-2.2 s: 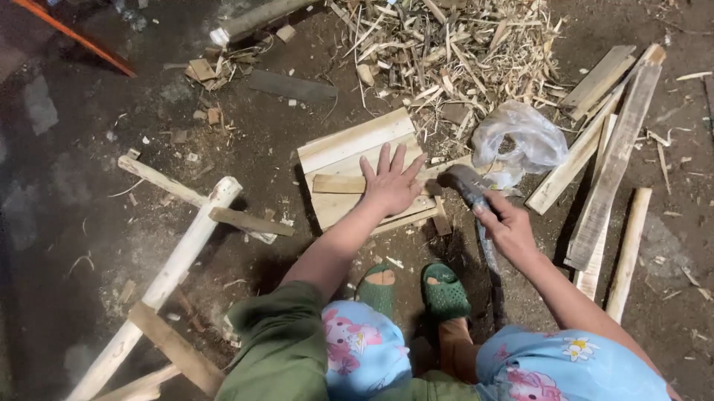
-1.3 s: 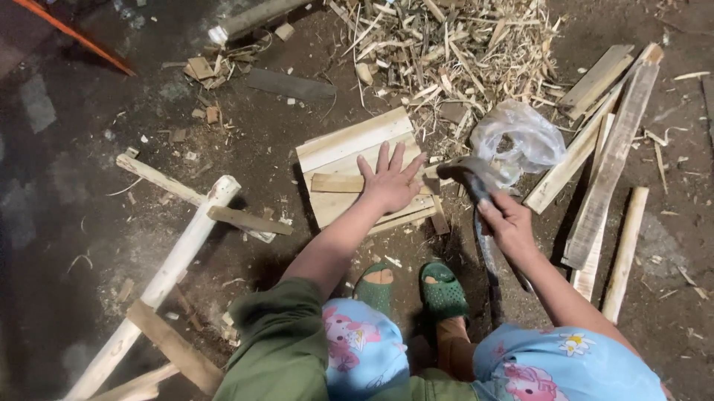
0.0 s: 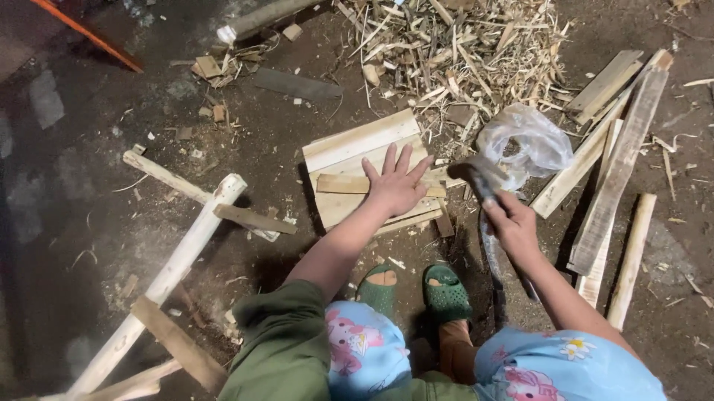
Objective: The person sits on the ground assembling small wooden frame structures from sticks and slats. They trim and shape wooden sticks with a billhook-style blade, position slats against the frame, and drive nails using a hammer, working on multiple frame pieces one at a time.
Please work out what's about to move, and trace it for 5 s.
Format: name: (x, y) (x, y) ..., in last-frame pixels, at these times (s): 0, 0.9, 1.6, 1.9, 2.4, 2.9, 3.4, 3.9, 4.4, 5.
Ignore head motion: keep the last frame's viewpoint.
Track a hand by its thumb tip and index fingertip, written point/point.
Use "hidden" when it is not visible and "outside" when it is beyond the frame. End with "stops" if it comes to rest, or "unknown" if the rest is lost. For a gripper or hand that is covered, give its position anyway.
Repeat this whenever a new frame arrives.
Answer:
claw hammer: (486, 187) (537, 281) (528, 277) stops
short thin wooden slat: (379, 186) (377, 193) (391, 185) (385, 192) (386, 192) (384, 196) (388, 198) (384, 194) stops
small nail: hidden hidden hidden hidden hidden hidden hidden (469, 176) (459, 186) (453, 180)
left hand: (423, 185)/(428, 159) (431, 196)/(431, 175) (438, 188)/(431, 171) (435, 195)/(430, 174) (434, 197)/(429, 174) (434, 199)/(428, 174) (437, 200)/(429, 174) (455, 182)/(458, 167) (455, 190)/(455, 180) (451, 181)/(447, 182)
right hand: (486, 197)/(481, 194) (535, 257)/(544, 253) (509, 158)/(509, 162) (503, 148)/(505, 155) (510, 154)/(512, 157) (511, 147)/(515, 151) (532, 140)/(527, 140) (476, 172)/(482, 163) (465, 187)/(468, 176) (456, 179)/(459, 180)

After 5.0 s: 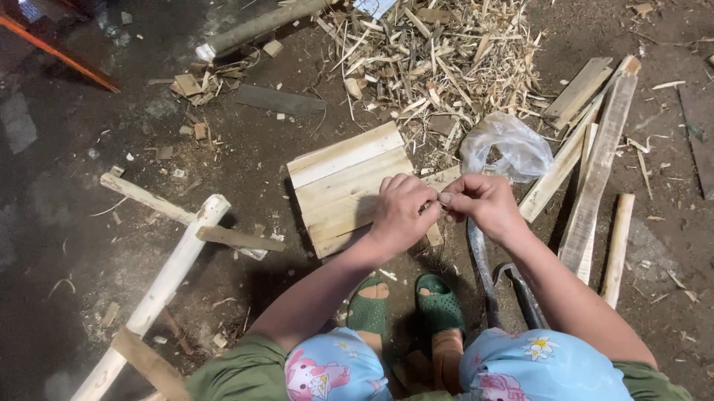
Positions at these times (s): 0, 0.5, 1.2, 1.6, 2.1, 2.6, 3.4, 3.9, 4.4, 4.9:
short thin wooden slat: (368, 216) (368, 216) (368, 216) (373, 209) (370, 206) (369, 207) (367, 195) (366, 195) (363, 194) (361, 194)
left hand: (438, 199)/(434, 200) (444, 203)/(439, 204) (440, 205)/(435, 196) (407, 212)/(407, 195) (403, 213)/(408, 194) (405, 214)/(410, 197) (404, 208)/(409, 197) (404, 208)/(410, 196) (423, 211)/(423, 201) (424, 212)/(422, 204)

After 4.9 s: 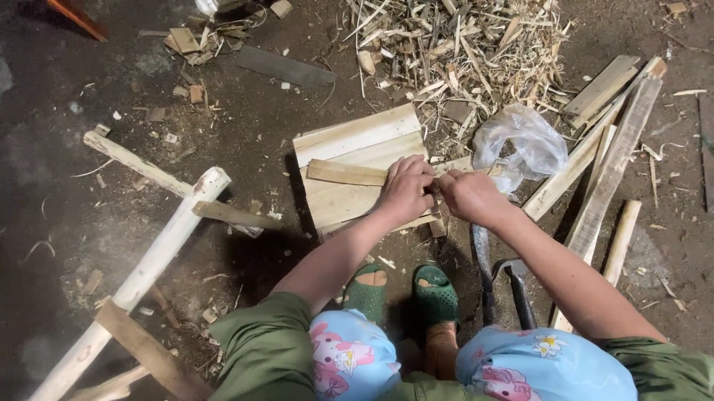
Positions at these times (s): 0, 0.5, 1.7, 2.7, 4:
claw hammer: (518, 285) (518, 285) (518, 285) (512, 280) (480, 207)
right hand: (446, 191)/(449, 189) (441, 194)/(444, 192) (484, 182)/(489, 165) (510, 303)/(522, 298) (475, 225)/(482, 203)

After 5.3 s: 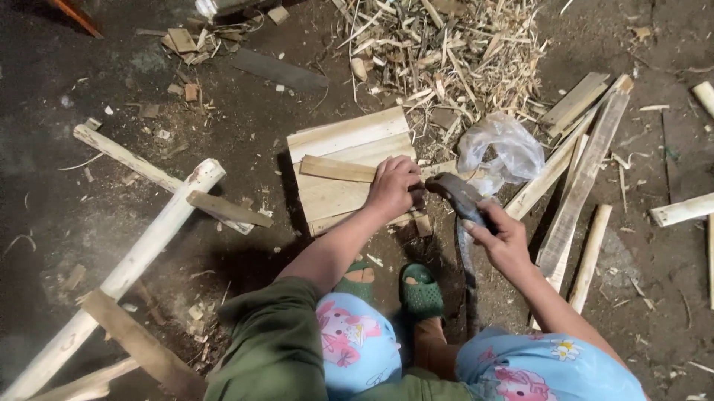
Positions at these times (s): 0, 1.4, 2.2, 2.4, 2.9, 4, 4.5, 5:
claw hammer: (464, 203) (472, 203) (463, 201) (469, 199) (461, 199) (471, 188) (467, 194) (463, 194)
left hand: (422, 193)/(416, 188) (420, 195)/(418, 181) (424, 196)/(418, 180) (417, 192)/(418, 180) (420, 195)/(418, 181) (415, 196)/(418, 177) (417, 191)/(421, 175) (418, 193)/(417, 178)
right hand: (465, 222)/(471, 204) (471, 223)/(478, 198) (463, 219)/(466, 197) (470, 217)/(474, 193) (465, 220)/(470, 197) (474, 209)/(475, 189) (473, 215)/(473, 192) (468, 215)/(467, 191)

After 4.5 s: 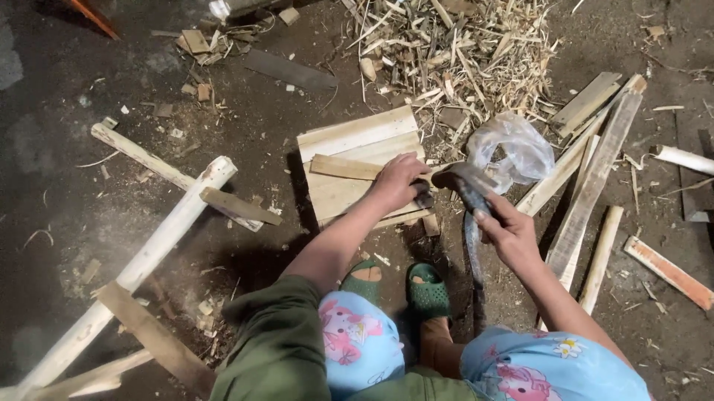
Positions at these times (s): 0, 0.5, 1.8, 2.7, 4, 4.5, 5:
claw hammer: (471, 192) (467, 192) (546, 297) hidden hidden hidden hidden
short thin wooden slat: (373, 172) (370, 172) (379, 169) (372, 158) (401, 182) (397, 161) (385, 169)
left hand: (422, 189)/(426, 172) (423, 191)/(422, 176) (402, 182)/(403, 168) (395, 189)/(403, 173) (414, 188)/(418, 177) (423, 185)/(428, 169) (409, 182)/(418, 170)
right hand: (478, 213)/(478, 190) (473, 213)/(472, 189) (536, 317)/(553, 308) (423, 239)/(428, 209) (437, 214)/(443, 208) (432, 216)/(436, 201) (428, 218)/(436, 202)

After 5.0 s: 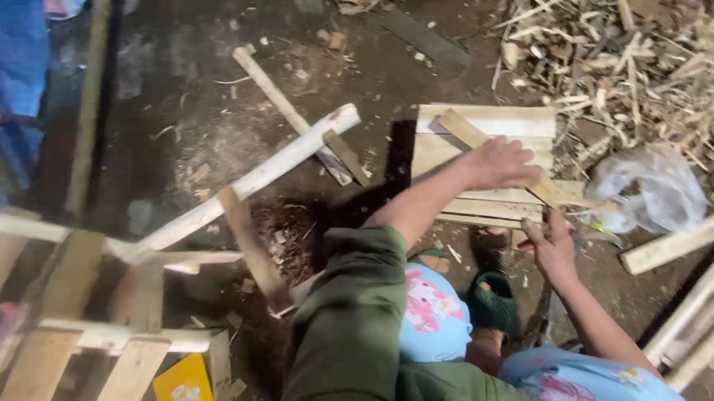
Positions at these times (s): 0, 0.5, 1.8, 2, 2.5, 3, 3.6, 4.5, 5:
short thin wooden slat: (500, 158) (497, 172) (489, 177) (502, 166) (512, 159) (513, 159) (495, 163) (496, 161) (506, 146)
left hand: (521, 180)/(537, 170) (524, 192)/(531, 175) (521, 195)/(524, 178) (530, 183)/(530, 178) (537, 180)/(535, 179) (537, 177)/(537, 179) (523, 187)/(530, 169) (507, 226)/(533, 202) (524, 233)/(527, 213)
right hand: (530, 222)/(544, 210) (535, 223)/(551, 205) (524, 225)/(534, 200) (525, 224)/(534, 199) (529, 221)/(537, 195) (522, 222)/(535, 200) (560, 214)/(566, 209) (555, 201)/(558, 206) (595, 178)/(594, 181)

